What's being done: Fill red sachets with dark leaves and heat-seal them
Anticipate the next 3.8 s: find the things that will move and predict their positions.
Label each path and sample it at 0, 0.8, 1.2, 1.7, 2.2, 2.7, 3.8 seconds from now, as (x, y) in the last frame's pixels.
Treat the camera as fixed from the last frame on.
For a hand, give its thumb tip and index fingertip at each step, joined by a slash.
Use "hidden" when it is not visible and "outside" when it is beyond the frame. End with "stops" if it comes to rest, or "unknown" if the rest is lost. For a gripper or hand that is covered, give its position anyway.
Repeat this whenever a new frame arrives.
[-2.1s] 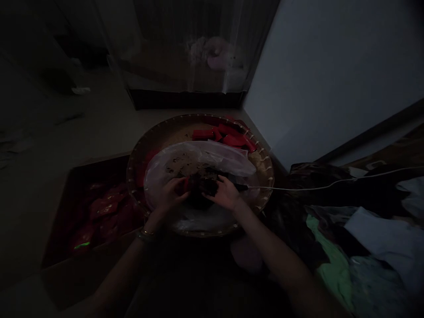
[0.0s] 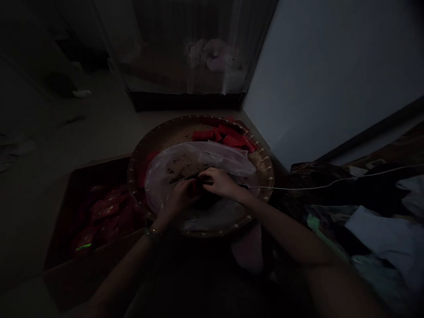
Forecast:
red sachet: (195, 187) (195, 188) (196, 188) (197, 191) (202, 192) (204, 192) (200, 194)
left hand: (197, 194)/(197, 182) (200, 195)/(197, 183) (199, 195)/(196, 181) (197, 202)/(197, 196) (203, 203)/(205, 198) (205, 202)/(204, 201) (205, 205)/(201, 201)
right hand: (205, 186)/(196, 181) (202, 185)/(198, 181) (204, 180)/(203, 177) (207, 186)/(207, 186) (203, 195)/(204, 197) (207, 176)/(202, 176) (201, 185)/(203, 187)

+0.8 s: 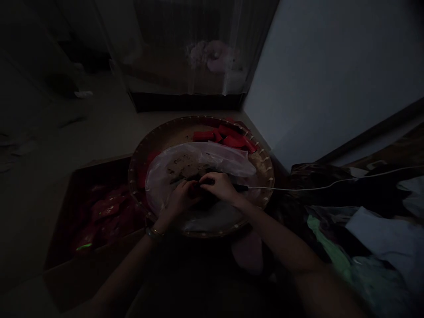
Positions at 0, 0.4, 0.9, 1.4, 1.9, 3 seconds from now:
red sachet: (195, 188) (196, 189) (197, 192) (202, 192) (204, 193) (200, 195)
left hand: (200, 195)/(198, 183) (200, 195)/(196, 181) (198, 203)/(197, 197) (204, 204)/(205, 198) (205, 202)/(204, 201) (205, 205)/(201, 202)
right hand: (202, 186)/(199, 182) (204, 181)/(203, 177) (207, 187)/(207, 187) (203, 195)/(205, 197) (207, 177)/(202, 177) (202, 185)/(204, 188)

